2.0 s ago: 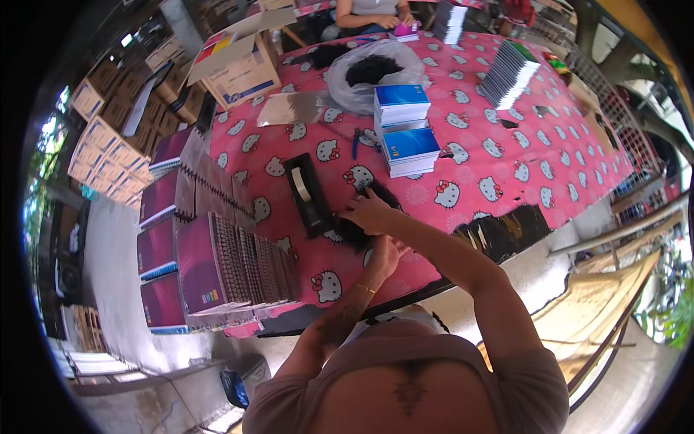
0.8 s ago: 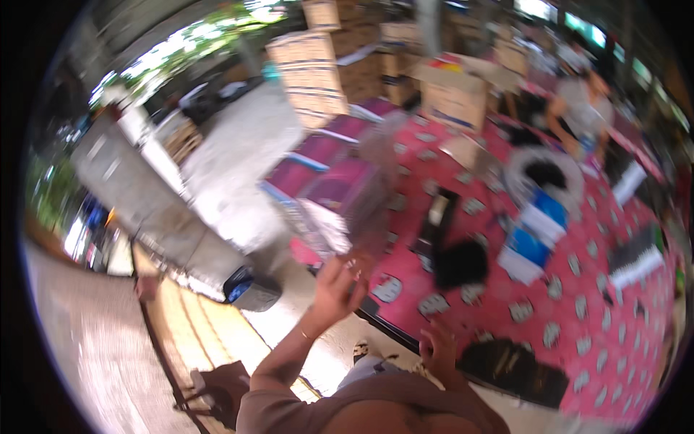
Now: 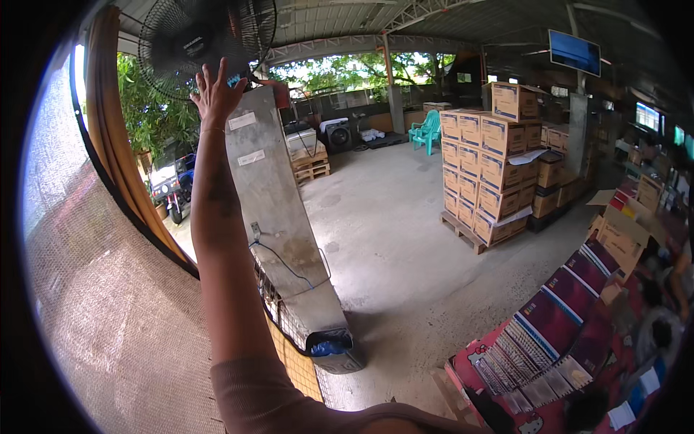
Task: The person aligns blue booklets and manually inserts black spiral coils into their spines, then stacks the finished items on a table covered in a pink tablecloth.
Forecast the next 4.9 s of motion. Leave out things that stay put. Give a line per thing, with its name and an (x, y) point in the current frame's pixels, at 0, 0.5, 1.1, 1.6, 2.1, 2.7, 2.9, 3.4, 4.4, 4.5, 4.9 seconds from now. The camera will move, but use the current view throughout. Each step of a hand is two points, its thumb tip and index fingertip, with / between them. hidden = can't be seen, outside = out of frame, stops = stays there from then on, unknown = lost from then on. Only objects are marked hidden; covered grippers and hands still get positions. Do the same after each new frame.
black wall fan: (204, 41) (210, 35) (214, 29) (213, 28) (214, 34) hidden hidden hidden hidden hidden hidden
left hand: (244, 79)/(222, 57) (249, 60)/(233, 40) (253, 59)/(241, 38) (256, 56)/(244, 37) (246, 59)/(236, 39) (369, 287)/(361, 270) outside outside outside outside outside
right hand: (498, 433)/(485, 433) outside/(493, 432) (507, 432)/(494, 432) (508, 431)/(497, 432) (505, 431)/(494, 427) outside outside unknown

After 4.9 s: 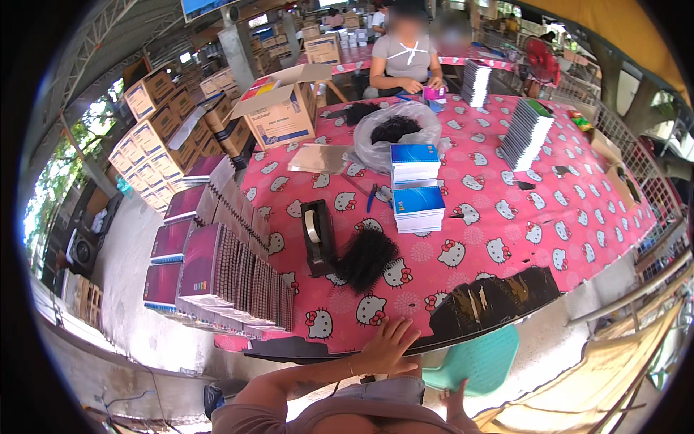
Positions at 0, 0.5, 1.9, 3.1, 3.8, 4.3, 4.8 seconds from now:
green plastic stool: (477, 360) (453, 391) (465, 358) (475, 355) hidden hidden hidden
left hand: (414, 365)/(418, 330) (410, 364)/(416, 331) (406, 360)/(405, 333) (409, 354)/(404, 323) (413, 347)/(409, 319) (402, 328)/(397, 309) (417, 218)/(418, 204)
right hand: (468, 379)/(453, 385) (469, 395)/(484, 395) (442, 399)/(456, 376) (455, 352)/(462, 337) (446, 378)/(445, 378) (422, 391)/(415, 393) (433, 310)/(427, 302)

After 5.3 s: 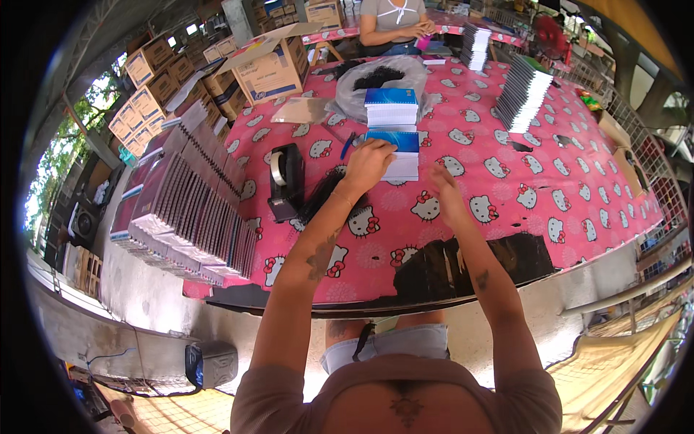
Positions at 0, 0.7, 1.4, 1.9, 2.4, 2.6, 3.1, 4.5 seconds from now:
bundle of black spiral coils: (329, 196) (329, 196) (329, 196) (329, 196) (329, 196) (329, 196) (329, 196) (308, 209)
small stack of blue booklets: (394, 144) (375, 152) (408, 231) (396, 223) (391, 210) (390, 216) stops
left hand: (396, 155)/(393, 144) (355, 142)/(357, 145) (421, 237)/(434, 205) (386, 240)/(367, 206) (382, 209)/(371, 205) (379, 213)/(370, 209) (434, 276)/(442, 248) (325, 248)/(321, 222)
right hand: (432, 173)/(431, 164) (395, 179)/(403, 160) (414, 241)/(428, 183) (409, 239)/(418, 204) (448, 232)/(463, 206) (515, 261)/(540, 247) (469, 242)/(436, 229) (409, 236)/(401, 222)

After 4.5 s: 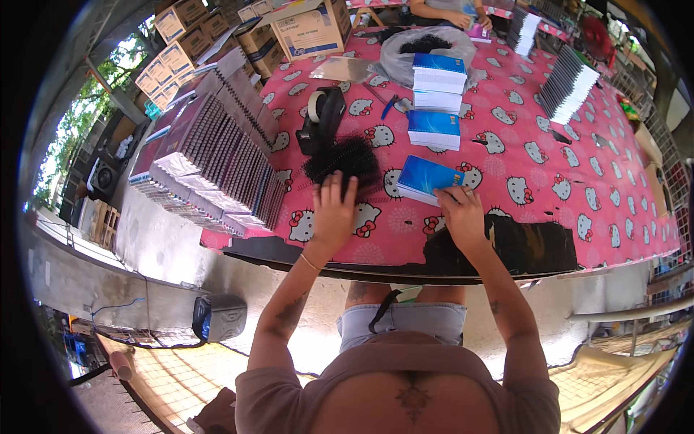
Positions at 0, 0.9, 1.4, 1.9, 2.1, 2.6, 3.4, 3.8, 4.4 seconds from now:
blue booklet: hidden (415, 247) (414, 224) (417, 229) (416, 230) (416, 232) (410, 237) (405, 242) (394, 243)
black spiral coil: hidden hidden hidden (360, 204) (361, 219) (361, 222) (367, 216) (380, 223) (383, 239)
left hand: (355, 207)/(354, 180) (392, 262)/(396, 248) (398, 229)/(410, 209) (358, 214)/(355, 191) (364, 229)/(364, 212) (371, 230)/(372, 225) (395, 259)/(379, 225) (399, 255)/(382, 221) (406, 272)/(383, 234)
right hand: (444, 205)/(438, 189) (443, 246)/(437, 237) (422, 230)/(431, 215) (424, 234)/(424, 223) (423, 236)/(422, 223) (426, 236)/(421, 224) (415, 241)/(413, 228) (411, 242)/(408, 229) (402, 245)/(399, 234)

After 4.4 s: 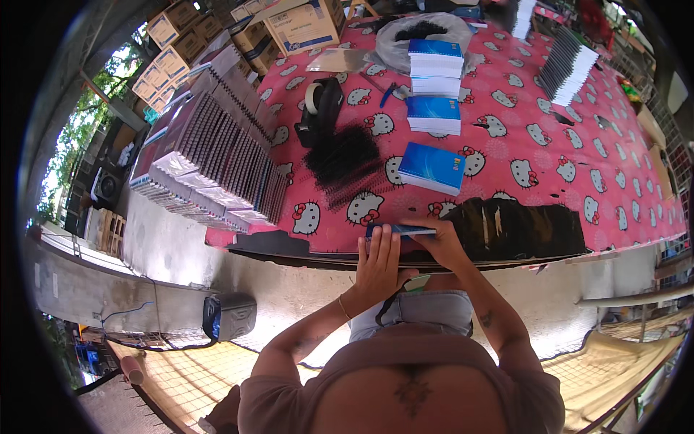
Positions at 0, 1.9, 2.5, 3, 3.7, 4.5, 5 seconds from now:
blue booklet: (401, 230) (394, 223) (400, 229) (485, 193) (526, 191) (524, 191) (535, 180)
black spiral coil: (390, 227) (395, 216) (401, 222) (502, 206) (541, 194) (539, 193) (547, 181)
blue-handled pliers: (387, 94) (387, 94) (387, 94) (387, 94) (397, 74) (405, 58) (396, 66)
left hand: (414, 259)/(390, 221) (427, 254)/(415, 215) (414, 227)/(416, 217) (463, 196)/(466, 182) (386, 85)/(387, 76) (401, 70)/(403, 64) (419, 191)/(432, 176)
right hand: (410, 232)/(406, 221) (409, 231)/(406, 219) (432, 227)/(431, 219) (474, 212)/(486, 190) (532, 193)/(548, 182) (530, 196)/(542, 183) (480, 194)/(491, 167)

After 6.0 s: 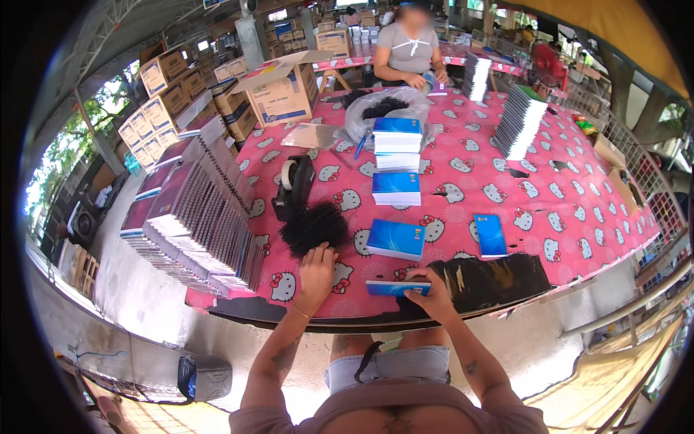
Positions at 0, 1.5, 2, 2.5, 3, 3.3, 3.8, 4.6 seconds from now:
blue booklet: (398, 289) (391, 292) (394, 289) (392, 296) (388, 293) (389, 297) (381, 293) (381, 292)
black spiral coil: (323, 258) (339, 279) (355, 271) (371, 281) (383, 286) stops
left hand: (335, 253)/(331, 246) (357, 290)/(357, 277) (385, 301)/(368, 269) (393, 305)/(372, 270) (403, 310)/(386, 275) (394, 298)/(391, 276) (408, 326)/(399, 292) (404, 297)/(402, 286)
right hand: (406, 290)/(406, 277) (400, 294)/(394, 284) (401, 292)/(396, 280) (396, 298)/(392, 285) (394, 297)/(389, 285) (396, 302)/(392, 294) (397, 307)/(390, 290) (416, 297)/(413, 291)

